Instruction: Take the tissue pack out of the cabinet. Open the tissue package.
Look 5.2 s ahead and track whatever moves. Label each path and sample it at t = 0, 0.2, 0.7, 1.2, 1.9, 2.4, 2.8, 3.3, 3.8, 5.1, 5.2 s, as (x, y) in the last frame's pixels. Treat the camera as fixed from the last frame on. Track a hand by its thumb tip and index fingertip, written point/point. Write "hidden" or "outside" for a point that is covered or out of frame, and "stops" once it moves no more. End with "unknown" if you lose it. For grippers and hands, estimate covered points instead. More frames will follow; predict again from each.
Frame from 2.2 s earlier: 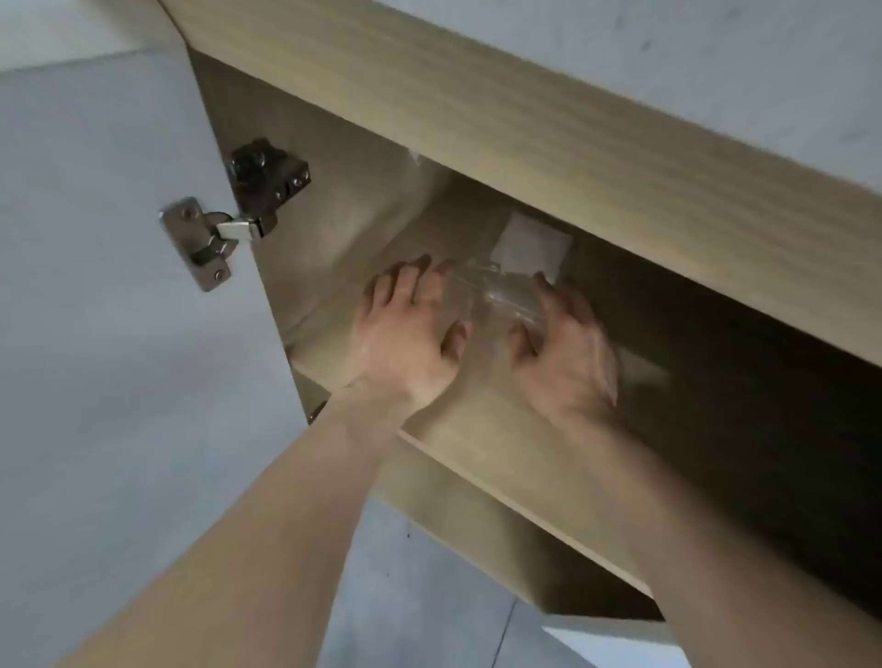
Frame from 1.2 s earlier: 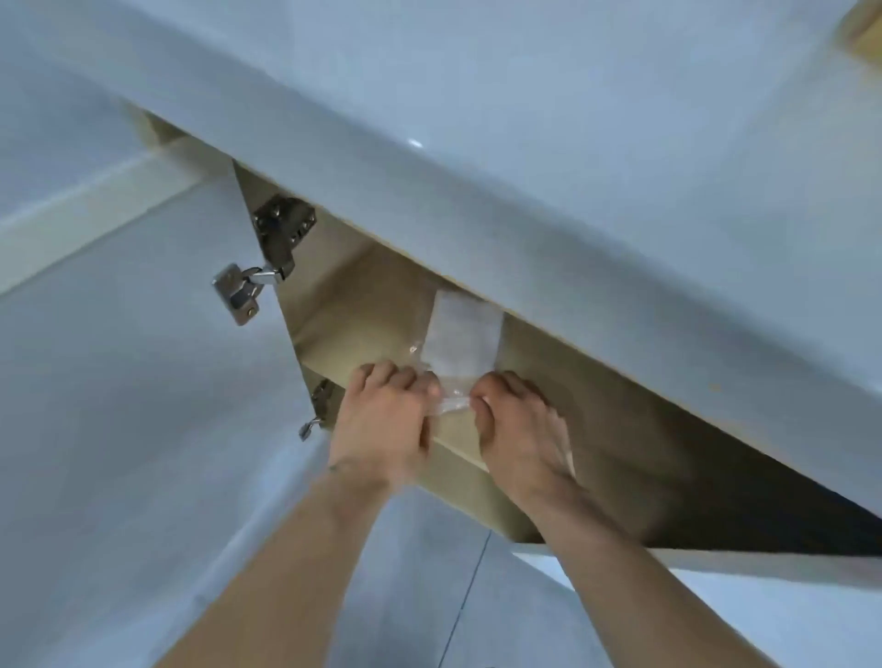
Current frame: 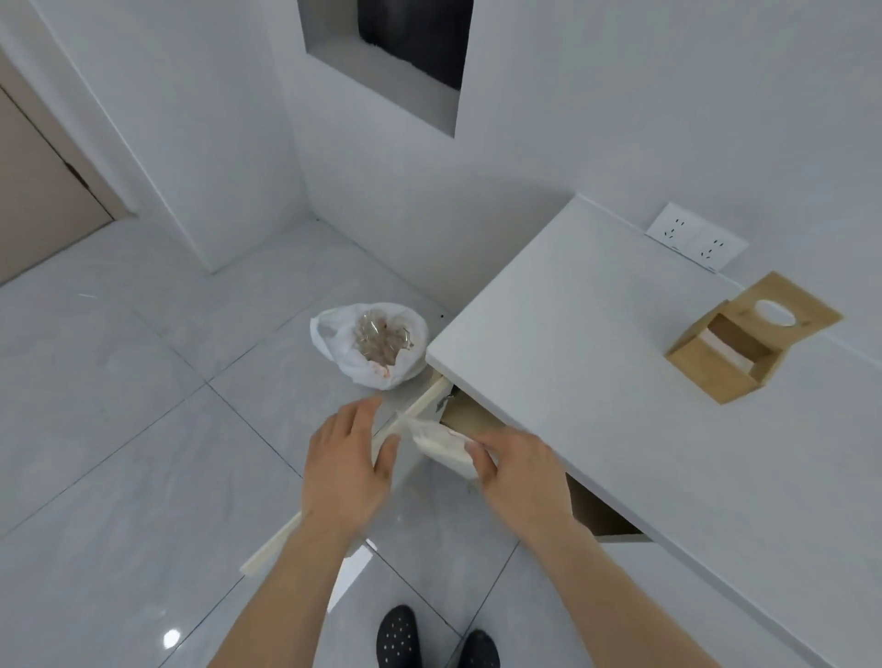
clear plastic zip bag: (441, 446) (429, 443) (458, 467) (560, 470) (762, 454) (843, 413) (800, 345) (769, 321) (816, 314) (846, 327) (825, 324)
stack of white tissues: (445, 452) (433, 450) (458, 478) (559, 481) (762, 468) (839, 428) (795, 355) (773, 301) (814, 296) (821, 329) (795, 320)
white cabinet door with metal hinges: (386, 461) (386, 461) (370, 491) (484, 514) (762, 546) hidden hidden hidden hidden hidden hidden
left hand: (390, 438)/(378, 399) (341, 449)/(313, 417) (368, 518)/(329, 516) (528, 577)/(497, 574) (800, 420)/(796, 407) (846, 384)/(831, 390) (806, 318)/(804, 321) (779, 310)/(789, 324) (823, 333)/(815, 335) (821, 303)/(782, 302) (790, 301)/(757, 284)
right hand: (473, 439)/(471, 448) (458, 440)/(456, 454) (482, 460)/(482, 477) (590, 461)/(579, 470) (786, 422)/(765, 438) (864, 397)/(844, 395) (853, 338)/(858, 342) (787, 325)/(770, 320) (824, 323)/(797, 324) outside outside

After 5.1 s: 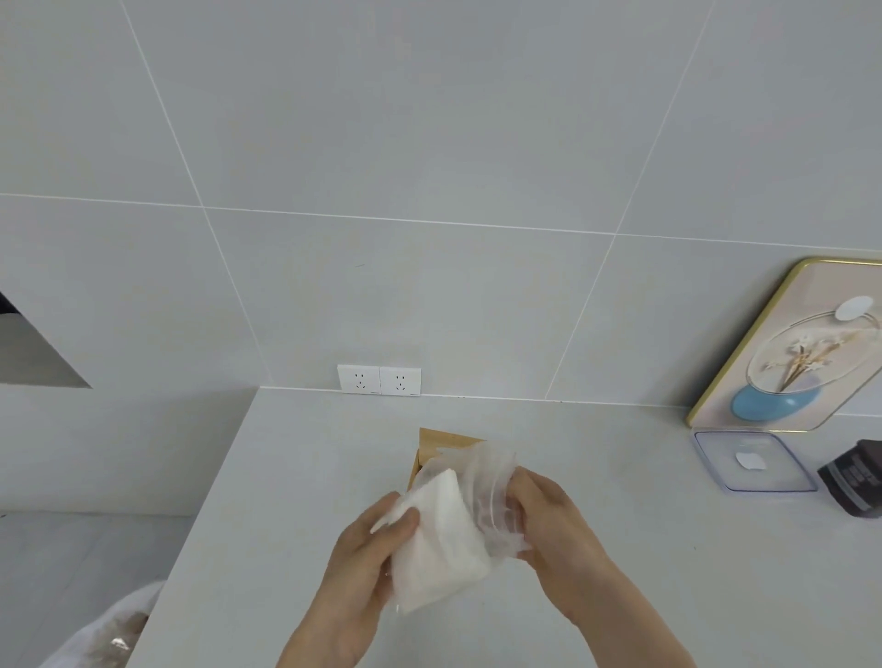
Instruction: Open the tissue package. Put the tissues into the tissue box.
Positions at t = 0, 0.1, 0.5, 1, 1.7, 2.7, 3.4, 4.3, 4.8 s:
clear plastic zip bag: (455, 523) (445, 518) (435, 503) (437, 515) (431, 513) (348, 534) (323, 557) (312, 569) (312, 569)
stack of white tissues: (436, 541) (419, 532) (417, 509) (413, 509) (417, 512) (459, 516) (418, 555) (456, 502) (459, 507)
left hand: (420, 515)/(413, 496) (405, 514)/(385, 487) (415, 497)/(401, 470) (401, 489)/(399, 463) (413, 489)/(405, 465) (293, 535)/(290, 528) (286, 556)/(237, 544) (437, 501)/(423, 469) (431, 505)/(420, 478)
right hand: (501, 489)/(475, 504) (511, 494)/(502, 505) (496, 511)/(523, 501) (470, 520)/(460, 514) (439, 538)/(437, 511) (484, 519)/(483, 496) (438, 556)/(442, 532) (487, 511)/(498, 489) (490, 514)/(494, 493)

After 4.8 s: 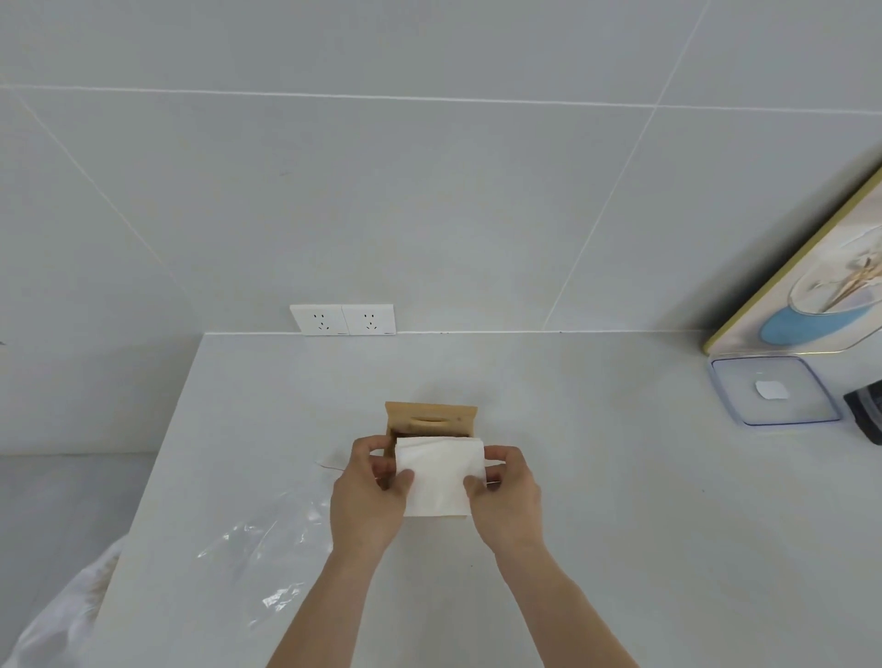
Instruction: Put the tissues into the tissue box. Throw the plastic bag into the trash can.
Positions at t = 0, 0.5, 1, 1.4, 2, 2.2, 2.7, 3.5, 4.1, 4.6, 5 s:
clear plastic zip bag: (276, 548) (276, 548) (276, 548) (276, 548) (276, 548) (276, 548) (276, 548) (276, 548) (276, 548) (299, 523) (287, 557)
left hand: (407, 475)/(391, 445) (395, 466)/(374, 454) (396, 489)/(400, 463) (396, 506)/(404, 471) (404, 489)/(403, 450) (405, 488)/(404, 450) (389, 486)/(400, 444) (404, 485)/(411, 465) (352, 486)/(362, 472) (257, 547)/(239, 512) (251, 577)/(269, 560)
right hand: (476, 480)/(481, 456) (468, 467)/(480, 457) (465, 481)/(451, 464) (464, 490)/(448, 463) (468, 520)/(450, 477) (472, 520)/(448, 495) (479, 503)/(455, 474) (465, 508)/(458, 506) (481, 496)/(465, 491) (422, 586)/(397, 598) (349, 586)/(374, 558)

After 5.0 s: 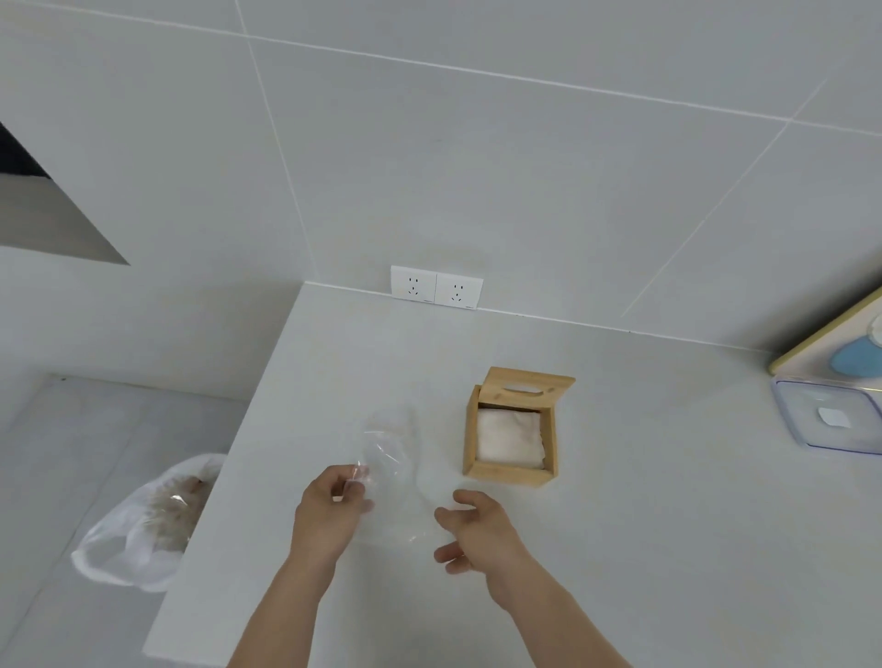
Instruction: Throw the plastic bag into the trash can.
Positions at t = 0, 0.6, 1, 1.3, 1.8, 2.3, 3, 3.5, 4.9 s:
clear plastic zip bag: (389, 475) (386, 478) (383, 491) (380, 473) (359, 457) (334, 473) (334, 444) (245, 460) (108, 509)
left hand: (353, 488)/(369, 477) (356, 433)/(356, 430) (356, 411)/(362, 416) (328, 404)/(326, 405) (324, 431)/(330, 440) (333, 467)/(316, 421) (311, 415)/(307, 415) (231, 473)/(197, 472) (102, 537)/(102, 527)
right hand: (438, 511)/(454, 495) (428, 473)/(420, 476) (431, 483)/(419, 487) (442, 470)/(429, 475) (420, 445)/(402, 452) (397, 425)/(385, 449) (381, 442)/(397, 423) (299, 434)/(320, 433) (134, 506)/(156, 490)

